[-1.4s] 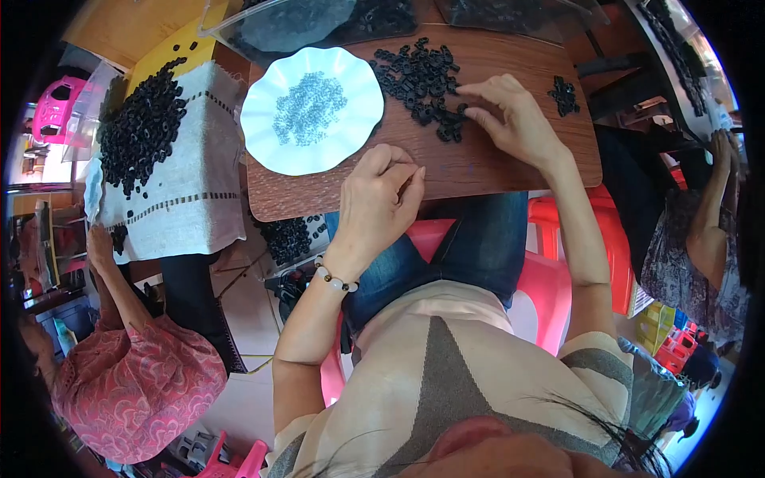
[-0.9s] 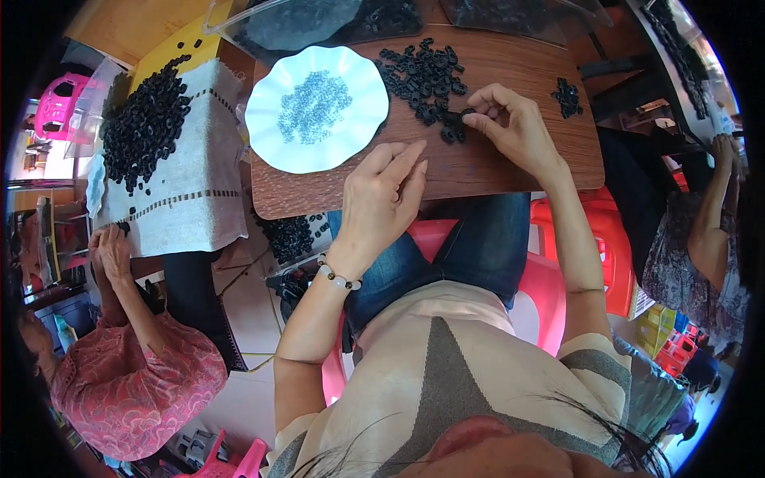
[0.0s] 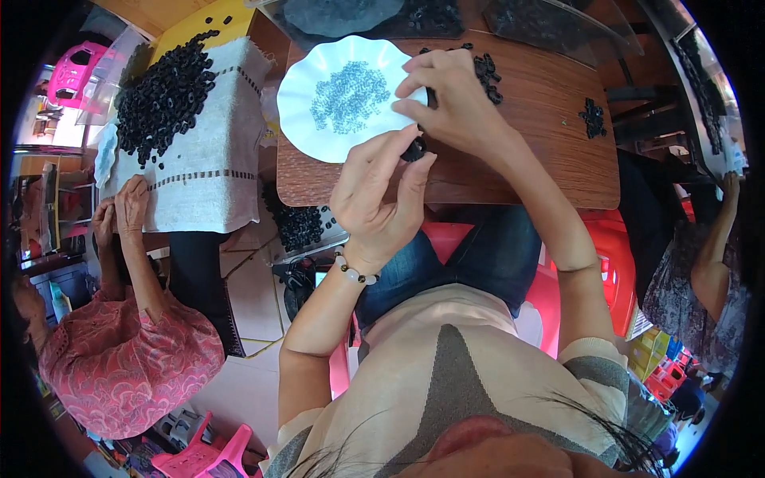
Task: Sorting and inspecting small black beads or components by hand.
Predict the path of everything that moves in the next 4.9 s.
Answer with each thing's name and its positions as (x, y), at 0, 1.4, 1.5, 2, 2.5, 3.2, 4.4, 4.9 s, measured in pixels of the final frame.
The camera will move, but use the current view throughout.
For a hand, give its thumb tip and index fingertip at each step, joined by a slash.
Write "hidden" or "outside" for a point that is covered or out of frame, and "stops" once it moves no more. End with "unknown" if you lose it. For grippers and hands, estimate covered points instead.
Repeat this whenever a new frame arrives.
black oval plastic housing: (414, 149) (446, 152) (445, 154) (448, 154) (451, 157) (453, 160) (458, 163) (461, 172)
small black plastic insert: hidden hidden hidden hidden hidden (499, 141) (467, 162) hidden
left hand: (428, 154)/(414, 124) (443, 160)/(450, 136) (446, 161)/(452, 138) (452, 165)/(454, 139) (453, 168)/(455, 141) (454, 171)/(459, 145) (450, 171)/(461, 148) (441, 176)/(463, 158)
right hand: (402, 107)/(405, 94) (460, 151)/(464, 153) (458, 152)/(465, 152) (518, 98)/(518, 95) (502, 150)/(501, 138) (510, 148)/(507, 137) (472, 165)/(474, 163) (473, 173)/(477, 169)

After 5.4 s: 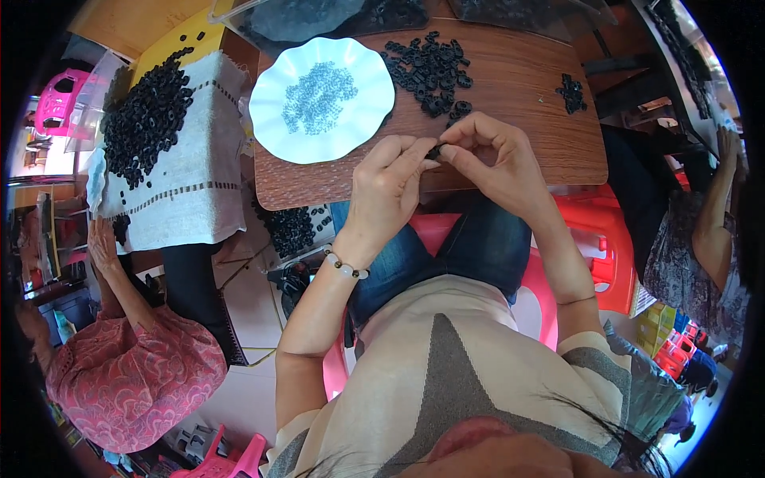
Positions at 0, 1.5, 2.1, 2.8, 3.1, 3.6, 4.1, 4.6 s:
black oval plastic housing: (433, 152) (439, 163) (432, 152) (433, 154) (433, 155) (434, 158) (437, 163) (444, 173)
left hand: (418, 160)/(434, 139) (422, 172)/(439, 149) (431, 163)/(433, 141) (433, 165)/(437, 141) (426, 163)/(436, 140) (422, 169)/(437, 144) (421, 171)/(438, 149) (424, 186)/(443, 158)
right hand: (446, 154)/(444, 147) (452, 167)/(456, 165) (451, 158)/(445, 140) (461, 146)/(453, 140) (453, 154)/(445, 151) (448, 157)/(447, 155) (450, 160)/(452, 161) (455, 170)/(458, 169)

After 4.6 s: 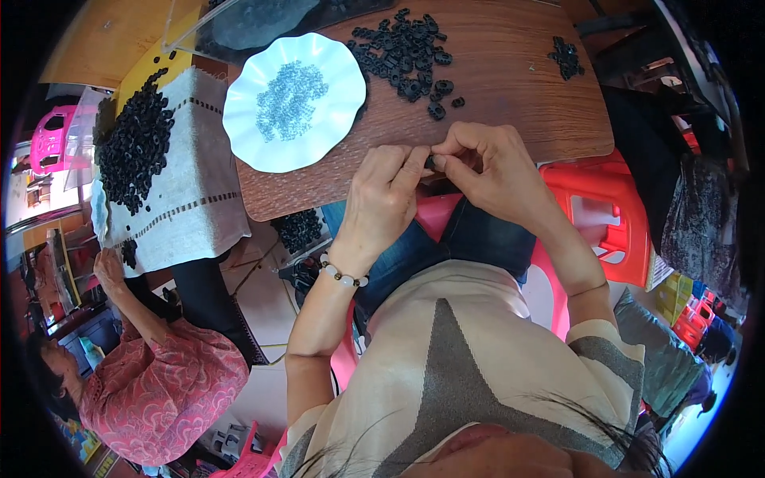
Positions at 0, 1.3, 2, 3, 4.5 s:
black oval plastic housing: (429, 161) (418, 153) (420, 153) (402, 142) (399, 139)
left hand: (411, 176)/(426, 146) (406, 162)/(416, 140) (409, 161)/(417, 140) (413, 151)/(404, 130) (409, 148)/(399, 128)
right hand: (440, 157)/(444, 156) (434, 155)/(436, 152) (433, 155)/(437, 154) (468, 115)/(460, 100) (440, 85)/(425, 70)

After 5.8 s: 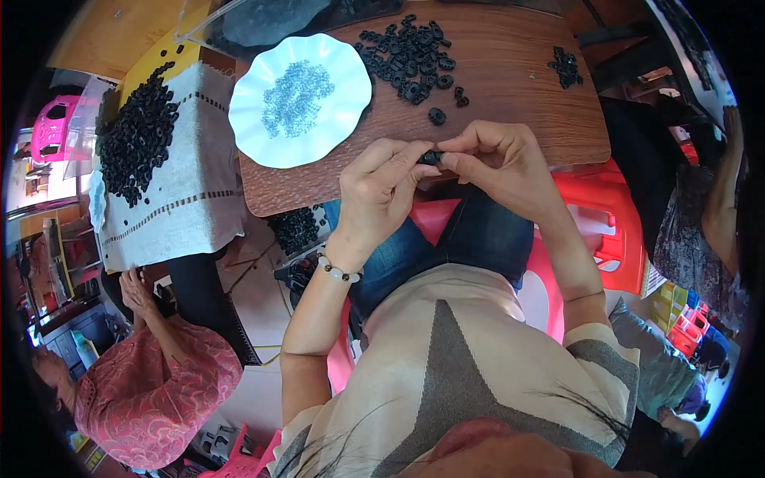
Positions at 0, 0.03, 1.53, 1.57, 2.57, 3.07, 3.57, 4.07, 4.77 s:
black oval plastic housing: (429, 158) (429, 158) (449, 179) (448, 179) (432, 154) hidden hidden hidden hidden
small black plastic insert: (439, 155) (439, 155) (460, 180) (459, 180) hidden hidden hidden hidden hidden
left hand: (423, 169)/(429, 144) (423, 169)/(429, 144) (438, 191)/(447, 161) (439, 193)/(448, 162) (435, 176)/(420, 143) (424, 157)/(420, 151) (418, 160)/(412, 160) (399, 139)/(398, 122) (384, 125)/(395, 110)
right hand: (447, 160)/(442, 155) (446, 161)/(441, 155) (472, 182)/(424, 173) (472, 182)/(425, 174) (434, 147)/(436, 143) outside (426, 67)/(416, 57) (416, 69)/(412, 55) (372, 70)/(360, 64)

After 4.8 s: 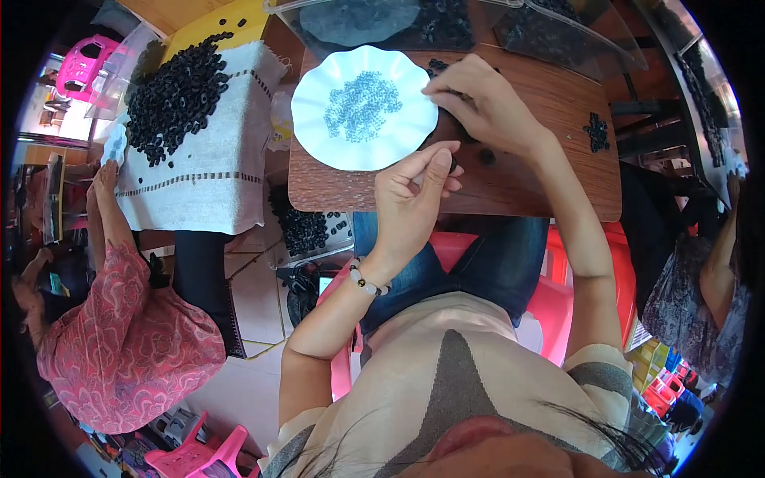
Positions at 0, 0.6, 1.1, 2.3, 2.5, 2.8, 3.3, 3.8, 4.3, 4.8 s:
black oval plastic housing: hidden (448, 150) (430, 139) (466, 172) (467, 174) (469, 175) (467, 175) stops
small black plastic insert: hidden hidden hidden hidden hidden hidden hidden (490, 125) (472, 170) (475, 170)
left hand: (449, 154)/(456, 143) (456, 160)/(454, 134) (428, 144)/(439, 126) (469, 183)/(472, 162) (470, 187)/(473, 168) (471, 190)/(473, 171) (471, 188)/(470, 169) (467, 181)/(468, 162) (462, 180)/(467, 154) (463, 181)/(469, 155)
right hand: (441, 100)/(431, 92) (401, 90)/(398, 81) (437, 115)/(433, 102) (502, 121)/(498, 109) (486, 131)/(481, 115) (484, 120)/(482, 109) (500, 147)/(496, 134) (500, 135)/(493, 123) (482, 175)/(472, 168) (486, 173)/(480, 166)

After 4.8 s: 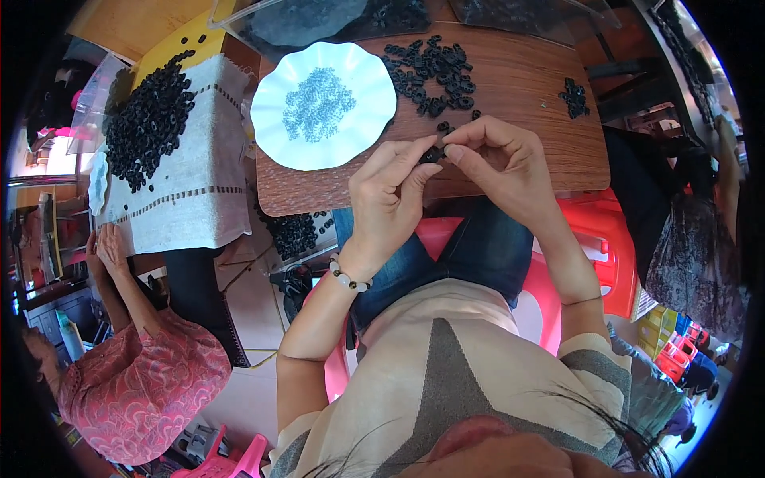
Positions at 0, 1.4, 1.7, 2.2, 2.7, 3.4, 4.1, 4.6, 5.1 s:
black oval plastic housing: (430, 154) (443, 169) (442, 168) (450, 180) (455, 177) (451, 177) (442, 162) hidden hidden
small black plastic insert: (441, 152) (452, 166) (451, 165) (458, 171) (465, 177) hidden hidden hidden hidden
left hand: (431, 165)/(434, 136) (442, 180)/(446, 154) (440, 179)/(445, 152) (438, 189)/(451, 167) (440, 188)/(456, 163) (445, 195)/(451, 168) (442, 185)/(434, 153) (433, 165)/(432, 157) (437, 168)/(432, 165)
right hand: (453, 154)/(447, 146) (461, 170)/(465, 172) (459, 168)/(463, 171) (459, 182)/(465, 185) (468, 178)/(452, 159) (469, 169)/(429, 173) (444, 163)/(449, 156) outside (476, 45)/(468, 38)

